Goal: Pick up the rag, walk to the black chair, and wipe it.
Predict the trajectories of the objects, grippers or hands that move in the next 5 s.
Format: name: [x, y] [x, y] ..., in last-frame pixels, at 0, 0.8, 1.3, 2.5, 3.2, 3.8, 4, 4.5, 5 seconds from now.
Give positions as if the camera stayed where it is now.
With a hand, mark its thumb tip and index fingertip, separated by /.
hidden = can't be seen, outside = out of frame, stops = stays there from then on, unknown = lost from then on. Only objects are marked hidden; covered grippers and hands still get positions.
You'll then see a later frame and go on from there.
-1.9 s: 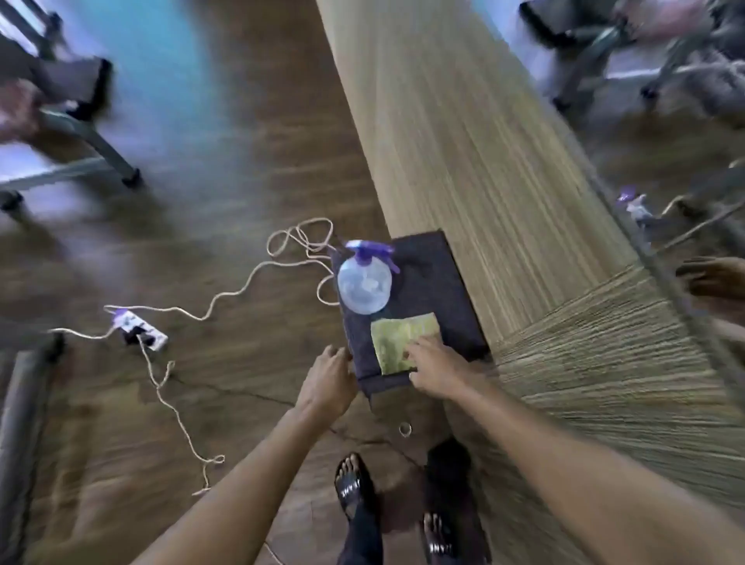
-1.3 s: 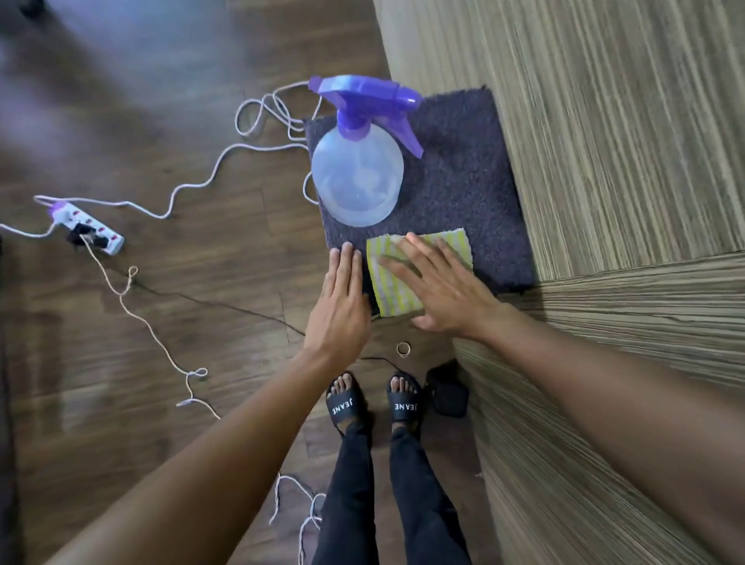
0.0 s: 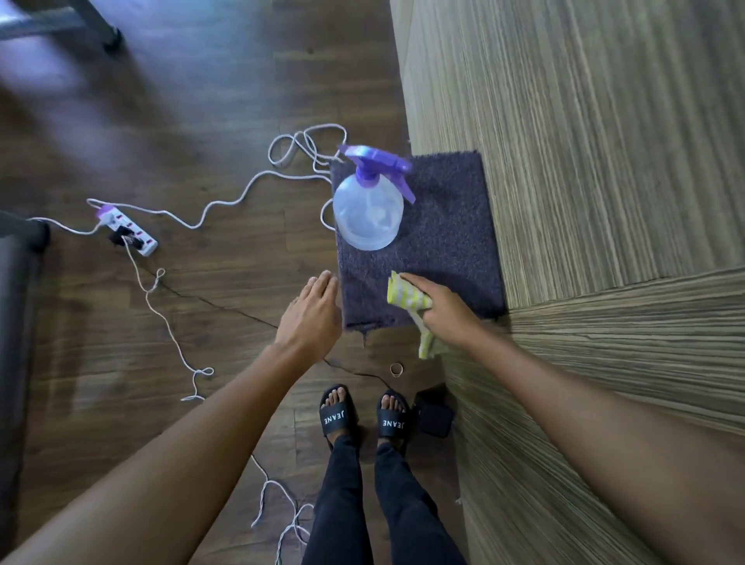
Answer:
yellow striped rag: [411, 306] [116, 161] outside outside outside outside outside outside outside
left hand: [331, 303]/[328, 269] outside/[12, 146] outside outside outside outside outside outside outside
right hand: [423, 313]/[398, 275] [63, 167]/[85, 149] outside outside outside outside outside outside outside

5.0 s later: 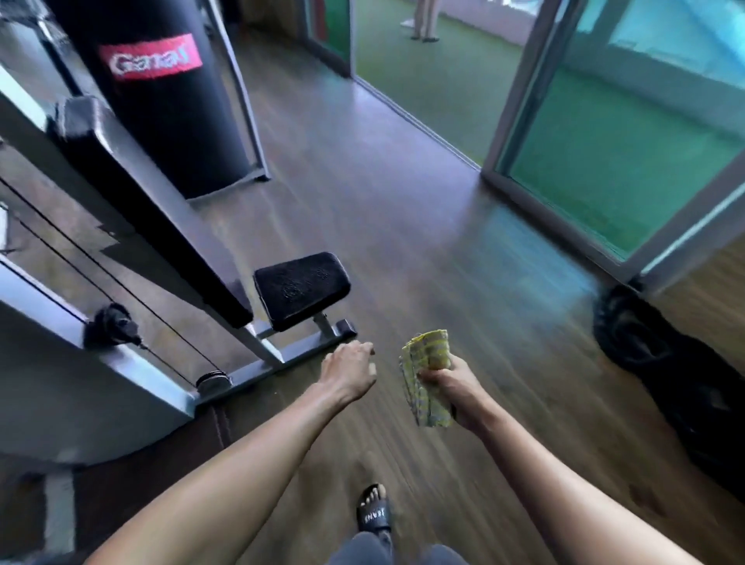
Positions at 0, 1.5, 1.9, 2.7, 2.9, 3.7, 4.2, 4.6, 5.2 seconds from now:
yellow striped rag: [426, 377] [324, 283] [319, 260] [315, 259] [301, 262] [297, 276] [298, 283] [295, 289] [287, 297]
left hand: [368, 357]/[372, 347] [295, 289]/[285, 280] [295, 289]/[285, 280] [287, 288]/[275, 281] [282, 288]/[269, 283] [284, 278]/[278, 274] [302, 267]/[282, 273] [301, 276]/[280, 280] [299, 289]/[281, 288]
right hand: [419, 377]/[412, 361] [318, 298]/[311, 285] [308, 268]/[307, 258] [302, 266]/[306, 254] [288, 268]/[291, 256] [296, 272]/[292, 265] [317, 264]/[314, 254] stops

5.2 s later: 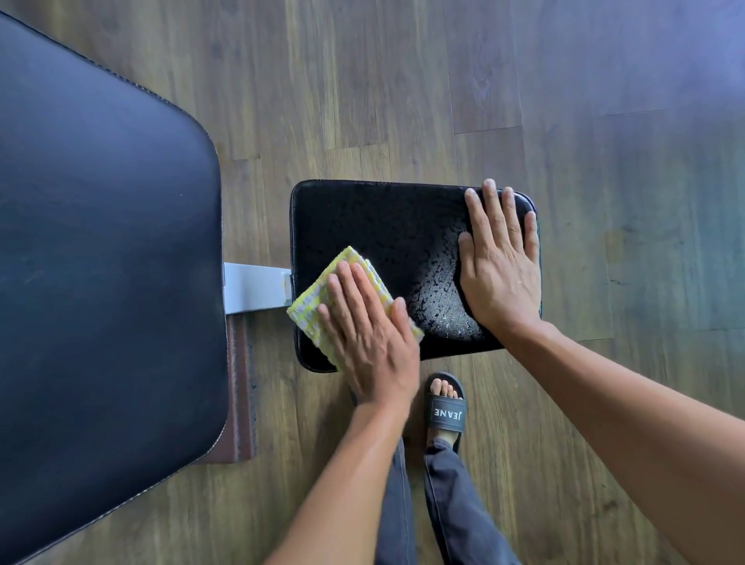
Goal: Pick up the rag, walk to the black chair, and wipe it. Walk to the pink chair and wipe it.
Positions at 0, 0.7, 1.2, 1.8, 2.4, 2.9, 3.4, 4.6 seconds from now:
yellow striped rag: [354, 312] [328, 222] [357, 237] [406, 255] [416, 255] [437, 252] outside hidden
left hand: [391, 299]/[347, 272] [369, 225]/[341, 181] [405, 232]/[366, 197] [335, 279]/[320, 245] [323, 290]/[311, 255] [305, 234]/[307, 198] [381, 95]/[406, 44] unknown
right hand: [473, 233]/[480, 190] [470, 235]/[480, 190] [471, 233]/[477, 190] [377, 270]/[396, 219] [396, 256]/[401, 213] [456, 227]/[433, 218] unknown

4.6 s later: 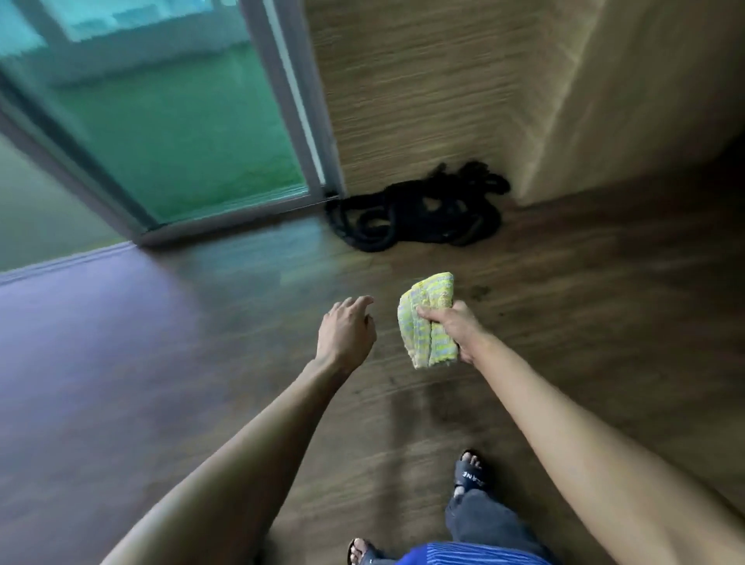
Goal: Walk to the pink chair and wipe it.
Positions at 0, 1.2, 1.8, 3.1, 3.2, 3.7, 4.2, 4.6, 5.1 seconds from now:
yellow striped rag: [427, 320] outside hidden hidden hidden hidden hidden hidden hidden
left hand: [376, 312]/[380, 296] outside unknown
right hand: [429, 311]/[429, 312] outside unknown

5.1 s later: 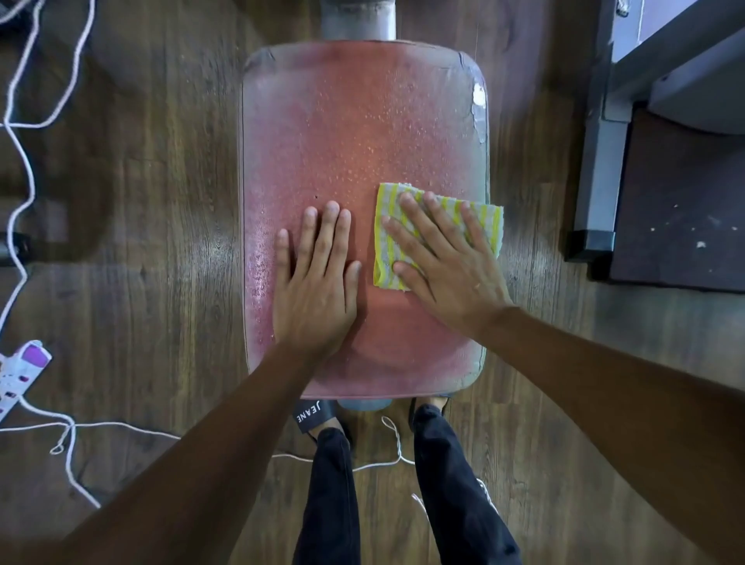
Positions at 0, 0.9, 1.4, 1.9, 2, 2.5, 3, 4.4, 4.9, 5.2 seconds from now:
yellow striped rag: [436, 237] [445, 89] [353, 90] [349, 121] [348, 120] [338, 174] [337, 265] [306, 334] [291, 277] [287, 223]
left hand: [349, 260]/[335, 213] [328, 182]/[300, 133] [299, 166]/[276, 121] [356, 91]/[313, 53] [363, 81]/[311, 58] [355, 143]/[301, 122] [356, 237]/[306, 212] [338, 338]/[322, 288] [329, 277]/[305, 225] [324, 226]/[301, 170]
right hand: [402, 258]/[395, 213] [407, 88]/[429, 38] [314, 116]/[313, 63] [443, 109]/[449, 65] [442, 113]/[449, 67] [431, 155]/[440, 102] [421, 273]/[431, 229] [419, 278]/[430, 231] [391, 177]/[408, 131] [388, 170]/[409, 118]

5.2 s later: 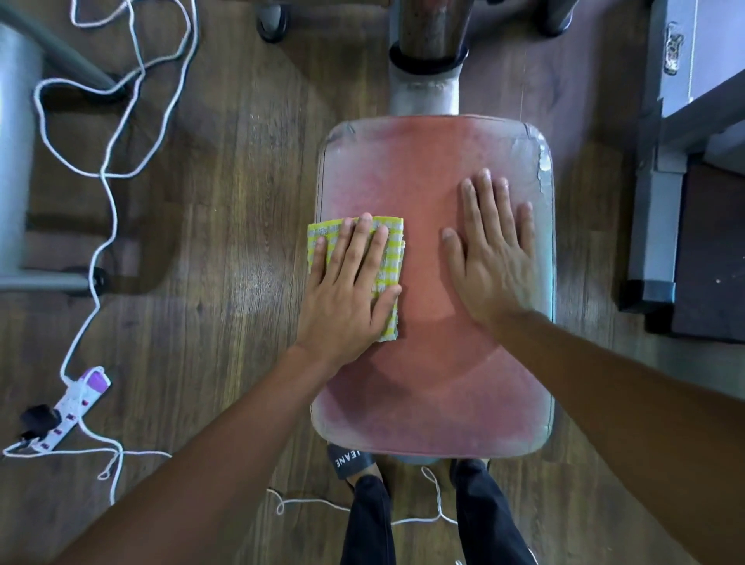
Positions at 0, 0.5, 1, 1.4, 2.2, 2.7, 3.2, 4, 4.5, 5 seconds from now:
yellow striped rag: [357, 277] [374, 195] [369, 161] [360, 220] [362, 380] [358, 383] [412, 325] [416, 334] hidden hidden
left hand: [392, 281]/[373, 229] [411, 201]/[394, 145] [405, 157]/[371, 115] [393, 215]/[350, 180] [396, 370]/[352, 335] [304, 403]/[300, 367] [338, 384]/[331, 330] [319, 364]/[308, 314] outside unknown
right hand: [456, 231]/[477, 184] [456, 230]/[477, 183] [456, 230]/[477, 183] [456, 230]/[475, 183] [457, 251]/[474, 208] [349, 423]/[357, 366] [391, 360]/[401, 297] [420, 334]/[393, 309] unknown

